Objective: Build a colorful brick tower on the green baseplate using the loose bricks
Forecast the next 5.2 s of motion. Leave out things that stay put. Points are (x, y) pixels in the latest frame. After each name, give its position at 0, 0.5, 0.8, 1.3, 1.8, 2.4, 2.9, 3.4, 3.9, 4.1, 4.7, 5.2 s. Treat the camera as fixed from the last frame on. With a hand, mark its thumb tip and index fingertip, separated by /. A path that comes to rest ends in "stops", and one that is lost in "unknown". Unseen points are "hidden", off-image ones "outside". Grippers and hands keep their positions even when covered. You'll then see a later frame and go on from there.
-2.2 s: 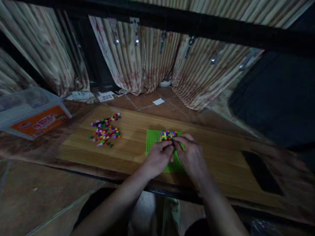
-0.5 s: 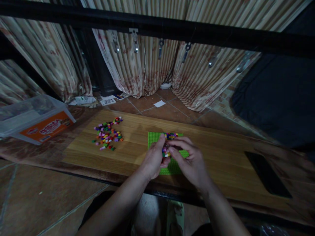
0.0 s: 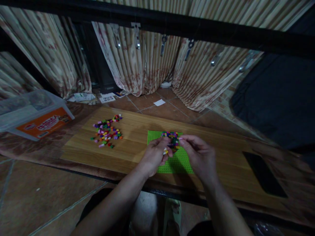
handful of small colorful bricks: (166, 151) hidden hidden hidden hidden (164, 152) (163, 152) (166, 153) (166, 153) (162, 150) (159, 147) (159, 147)
small pink brick: (180, 139) (171, 142) (173, 142) (171, 142) hidden hidden hidden hidden hidden hidden hidden hidden
small white brick: hidden hidden hidden hidden hidden hidden (167, 150) (175, 143) (175, 144) (183, 139) (175, 145) (173, 144)
left hand: (170, 137)/(173, 144) (172, 144)/(174, 148) (174, 145)/(176, 151) (173, 145)/(177, 149) (174, 144)/(177, 148) (166, 131)/(174, 142) (168, 134)/(170, 146) (175, 142)/(172, 149) (176, 146)/(173, 149) (171, 144)/(168, 145) (166, 141)/(165, 142) (167, 139)/(165, 142)
right hand: (182, 141)/(179, 140) (175, 143)/(170, 141) (175, 143)/(170, 140) (176, 141)/(173, 140) (174, 140)/(174, 139) (169, 153)/(163, 149) (169, 152)/(166, 152) (176, 146)/(174, 144) (176, 144)/(175, 146) (185, 140)/(184, 140) (176, 145)/(174, 145) (175, 144)/(174, 145)

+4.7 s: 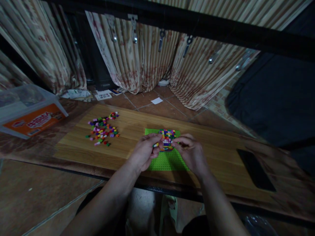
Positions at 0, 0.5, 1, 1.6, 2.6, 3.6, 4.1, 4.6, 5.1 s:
handful of small colorful bricks: (156, 145) (156, 145) (156, 145) (159, 148) (157, 146) (162, 149) (164, 151) (142, 136) (146, 138)
left hand: (163, 138)/(162, 139) (164, 137)/(162, 140) (164, 138)/(162, 140) (166, 140)/(164, 143) (165, 139)/(163, 142) (172, 141)/(168, 146) (172, 142)/(172, 146) (147, 129)/(150, 129) (152, 132)/(154, 131)
right hand: (173, 143)/(171, 143) (172, 141)/(171, 143) (171, 141)/(171, 142) (179, 139)/(177, 137) (173, 138)/(174, 135) (172, 142)/(167, 140) (172, 142)/(169, 141) (172, 142)/(169, 141) (171, 140)/(172, 141)

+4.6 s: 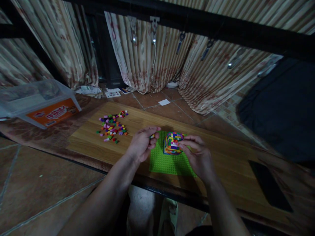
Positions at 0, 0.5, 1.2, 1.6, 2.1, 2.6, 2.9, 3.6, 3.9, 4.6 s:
handful of small colorful bricks: (152, 137) (156, 139) (158, 140) (160, 140) (162, 142) (165, 142) (168, 141) (162, 146) (161, 147) (166, 145)
small dark green brick: hidden hidden hidden hidden (178, 138) (182, 139) (182, 140) (195, 137) (196, 136) (186, 143)
left hand: (158, 130)/(160, 130) (162, 134)/(164, 133) (158, 130)/(162, 127) (160, 130)/(165, 126) (163, 134)/(167, 132) (185, 139)/(179, 143) (186, 140)/(180, 144) (170, 139)/(169, 136) (169, 139)/(170, 136) (174, 140)/(172, 140)
right hand: (181, 146)/(177, 144) (179, 144)/(180, 144) (188, 141)/(186, 140) (169, 148)/(167, 138) (178, 141)/(176, 138) (183, 140)/(184, 137) (183, 141)/(181, 141) (194, 140)/(197, 135) (199, 137)/(196, 136) (188, 148)/(183, 146)

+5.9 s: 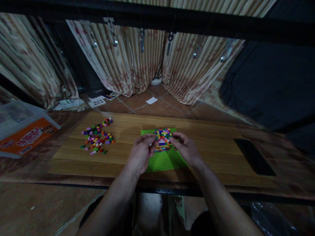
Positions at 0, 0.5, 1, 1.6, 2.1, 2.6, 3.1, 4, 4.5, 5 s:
handful of small colorful bricks: (150, 146) (152, 146) (155, 148) (158, 151) (158, 151) hidden hidden hidden hidden (153, 146)
left hand: (157, 138)/(156, 138) (160, 139)/(158, 139) (164, 140)/(162, 141) (168, 139)/(166, 146) (168, 139)/(166, 146) (167, 139)/(163, 144) (161, 140)/(161, 148) (161, 141)/(162, 149) (161, 141)/(162, 149) (153, 127)/(163, 137)
right hand: (169, 138)/(170, 135) (169, 138)/(170, 135) (175, 136)/(172, 133) (167, 141)/(163, 140) (167, 145)/(162, 139) (167, 140)/(164, 138) (166, 139)/(163, 138) (165, 136)/(166, 131) (163, 136)/(165, 131) (176, 129)/(173, 128)

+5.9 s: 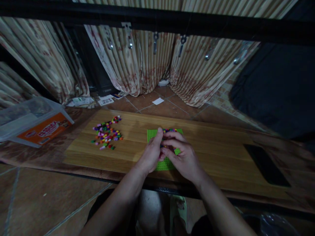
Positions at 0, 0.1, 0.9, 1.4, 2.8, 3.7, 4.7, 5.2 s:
handful of small colorful bricks: (161, 152) (161, 151) (161, 149) hidden hidden (170, 159) (169, 156) hidden
blue brick: hidden hidden (171, 140) (177, 139) (172, 142) (172, 144) (174, 145) (177, 140)
left hand: (163, 128)/(171, 142) (163, 128)/(171, 141) (172, 136)/(169, 144) (163, 136)/(163, 144) (172, 144)/(173, 151) (174, 148)/(174, 150) (174, 145)/(173, 149) (167, 140)/(169, 142)
right hand: (163, 149)/(159, 146) (165, 148)/(160, 146) (172, 144)/(170, 137) (179, 141)/(176, 137) (176, 145)/(172, 142) (175, 146)/(172, 145) (176, 147)/(173, 143) (180, 142)/(176, 140)

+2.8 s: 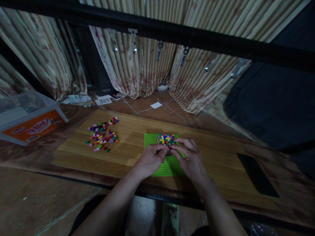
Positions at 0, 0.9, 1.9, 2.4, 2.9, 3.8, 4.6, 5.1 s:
handful of small colorful bricks: hidden (166, 165) (166, 162) hidden hidden hidden (156, 154) hidden
left hand: (169, 150)/(170, 157) (172, 154)/(171, 156) (172, 151)/(170, 156) (165, 146)/(166, 147) (168, 150)/(171, 146) (170, 153)/(172, 147) (157, 137)/(165, 141) (156, 135)/(165, 137)
right hand: (173, 151)/(169, 148) (172, 152)/(169, 151) (173, 153)/(170, 149) (178, 148)/(174, 146) (172, 148)/(167, 145) (174, 142)/(175, 136) (178, 140)/(178, 137) (161, 155)/(155, 152)

